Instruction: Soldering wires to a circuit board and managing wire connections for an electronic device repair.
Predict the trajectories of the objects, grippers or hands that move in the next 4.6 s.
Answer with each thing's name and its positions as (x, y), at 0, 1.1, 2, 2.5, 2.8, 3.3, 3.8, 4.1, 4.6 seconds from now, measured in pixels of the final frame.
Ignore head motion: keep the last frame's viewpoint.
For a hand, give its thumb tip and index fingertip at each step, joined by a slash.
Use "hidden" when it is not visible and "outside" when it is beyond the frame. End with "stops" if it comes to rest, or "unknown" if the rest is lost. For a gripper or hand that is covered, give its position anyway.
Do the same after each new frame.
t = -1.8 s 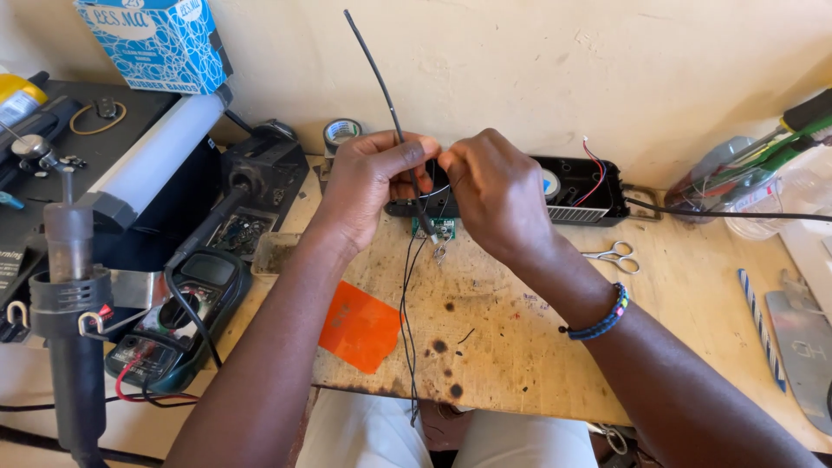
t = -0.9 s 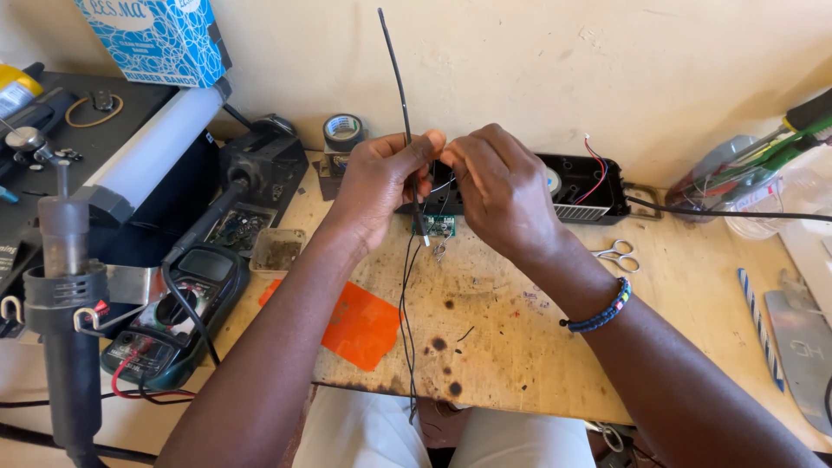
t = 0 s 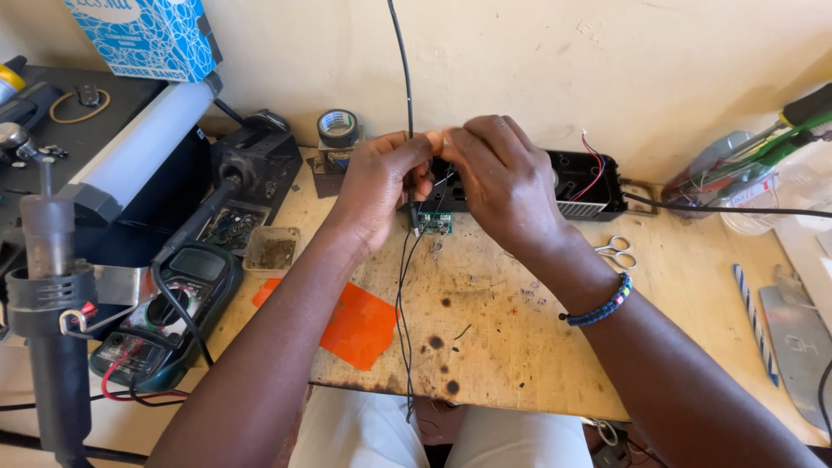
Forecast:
short black USB cable: (410, 114) (391, 125) (394, 118) (391, 119) (379, 114) (385, 114) (398, 116) (405, 115) (388, 127)
bunch of thin red, black and white wires: (442, 177) (441, 177) (440, 175) (433, 175) (438, 176) (435, 177) (450, 165) (458, 161) (452, 168)
left hand: (434, 140)/(438, 152) (446, 148)/(447, 134) (438, 137)/(440, 142) (438, 135)/(441, 146) (430, 126)/(430, 145) (434, 126)/(433, 150) (439, 139)/(449, 135) stops
right hand: (441, 144)/(445, 138) (457, 148)/(456, 166) (443, 142)/(445, 140) (451, 150)/(445, 166) (470, 149)/(464, 127) (443, 146)/(440, 147) (470, 138)/(469, 154) (471, 130)/(475, 150) (461, 139)/(474, 159)

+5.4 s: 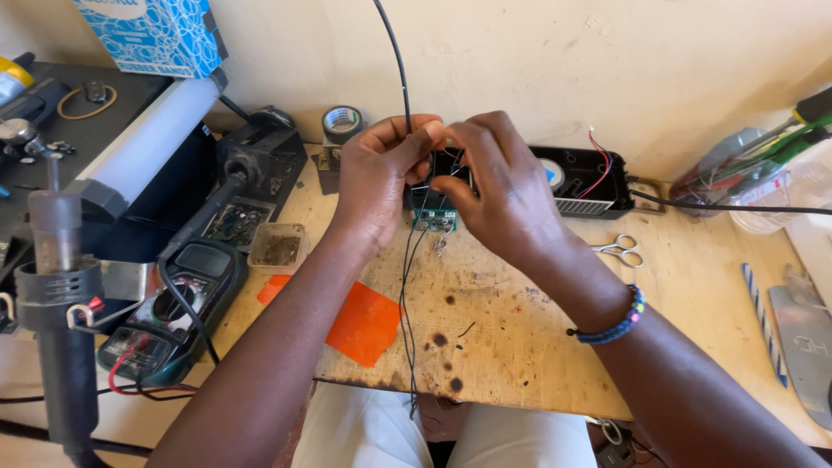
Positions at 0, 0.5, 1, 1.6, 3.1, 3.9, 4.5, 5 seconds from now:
short black USB cable: (406, 107) (433, 112) (437, 132) (439, 114) (433, 132) (445, 137) (437, 137) (430, 141)
bunch of thin red, black and white wires: (450, 162) (458, 165) (466, 163) (466, 159) (462, 153) (468, 163) (470, 162) (467, 154)
left hand: (437, 125)/(436, 119) (457, 148)/(460, 129) (459, 166)/(463, 157) (456, 143)/(457, 139) (450, 143)/(453, 156) (461, 151)/(458, 162) (459, 151)/(461, 156) (451, 147)/(456, 159)
right hand: (436, 176)/(444, 129) (467, 134)/(471, 147) (481, 126)/(485, 155) (477, 120)/(480, 173) (459, 159)/(456, 127) (458, 132)/(474, 145) (459, 134)/(490, 166) (467, 166)/(458, 116)

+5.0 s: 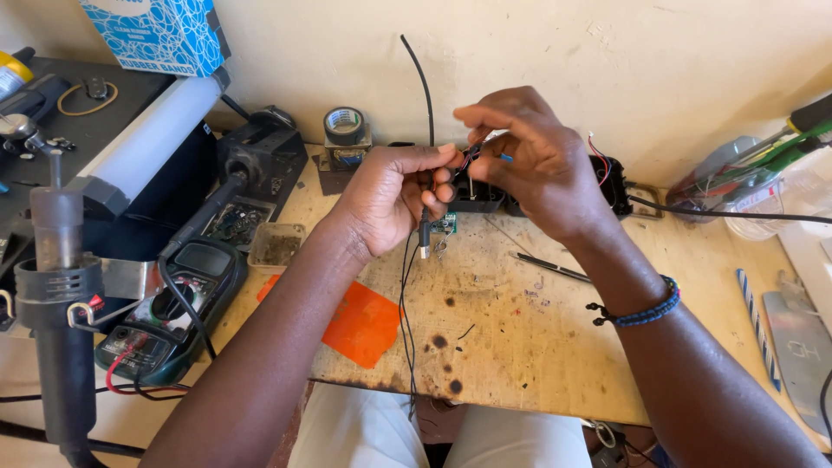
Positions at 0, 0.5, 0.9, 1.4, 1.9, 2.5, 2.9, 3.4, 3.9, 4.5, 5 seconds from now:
short black USB cable: (432, 143) (445, 144) (449, 142) (436, 135) (439, 135) (419, 124) (434, 125) (432, 130) (433, 130) (434, 130) (410, 130)
left hand: (452, 150)/(457, 161) (462, 154)/(463, 165) (471, 163)/(474, 168) (458, 152)/(470, 154) (463, 152)/(469, 151) (445, 138)/(450, 137) (457, 143)/(462, 145) (468, 155)/(469, 144) (457, 147)/(463, 146) (458, 145)/(464, 146) (439, 133)/(447, 139)
right hand: (468, 169)/(461, 119) (463, 147)/(478, 154) (480, 132)/(501, 159) (483, 150)/(485, 88) (473, 135)/(485, 150) (482, 120)/(521, 94) (476, 126)/(476, 138) (498, 114)/(493, 164) (463, 144)/(470, 121) (471, 129)/(483, 159) (500, 109)/(501, 124)

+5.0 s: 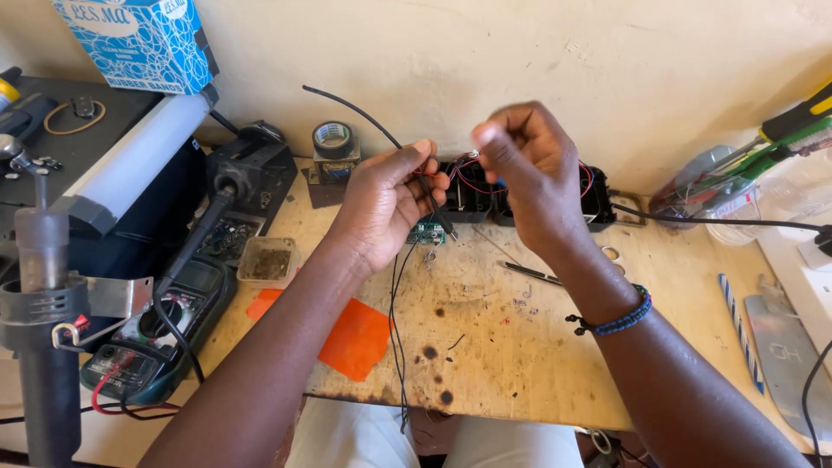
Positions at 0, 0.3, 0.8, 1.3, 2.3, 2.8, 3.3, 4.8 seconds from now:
short black USB cable: (397, 144) (405, 150) (418, 156) (403, 148) (419, 154) (449, 138) (443, 146) (452, 162)
small silver scissors: (608, 257) (608, 257) (608, 257) (608, 257) (602, 258) (628, 122) (603, 150) (529, 221)
bunch of thin red, black and white wires: (454, 172) (452, 178) (461, 171) (452, 175) (468, 175) (482, 168) (477, 178) (476, 196)
left hand: (425, 147)/(433, 153) (432, 153)/(443, 159) (442, 154)/(451, 163) (426, 148)/(433, 148) (447, 166)/(458, 169) (476, 148)/(486, 158) (470, 169)/(470, 163) (468, 187)/(472, 186)
right hand: (483, 125)/(484, 138) (444, 163)/(448, 148) (494, 116)/(489, 159) (610, 237)/(606, 238) (614, 280)/(603, 257) (578, 160)/(559, 147) (563, 183)/(547, 154) (504, 248)/(485, 232)

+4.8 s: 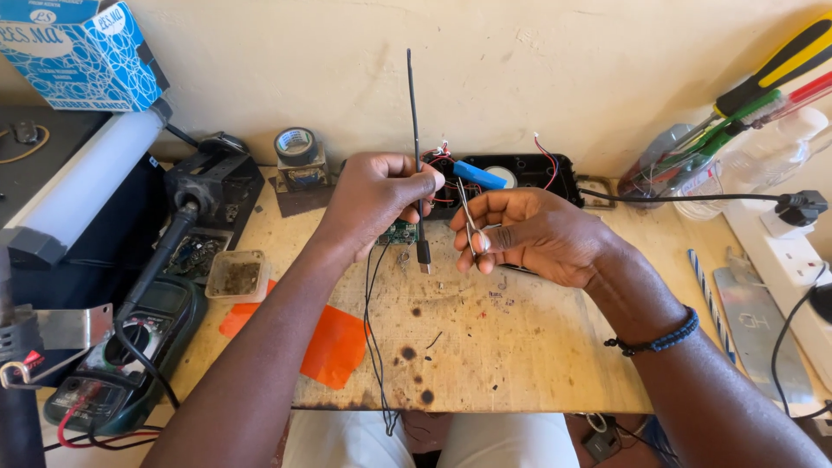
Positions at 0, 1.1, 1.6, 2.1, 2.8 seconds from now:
short black USB cable: (417, 160) (418, 167) (420, 171) (417, 158) (252, 126)
small silver scissors: (469, 221) (479, 244) hidden hidden hidden
bunch of thin red, black and white wires: (445, 192) (437, 203) (435, 212) (433, 214) (371, 206)
left hand: (435, 184)/(440, 182) (426, 197)/(431, 198) (433, 201)/(435, 209) (433, 197)/(434, 207) (281, 130)/(286, 148)
right hand: (475, 243)/(456, 228) (482, 271)/(469, 253) (607, 238)/(579, 238) (447, 227)/(458, 201) (383, 210)/(384, 207)

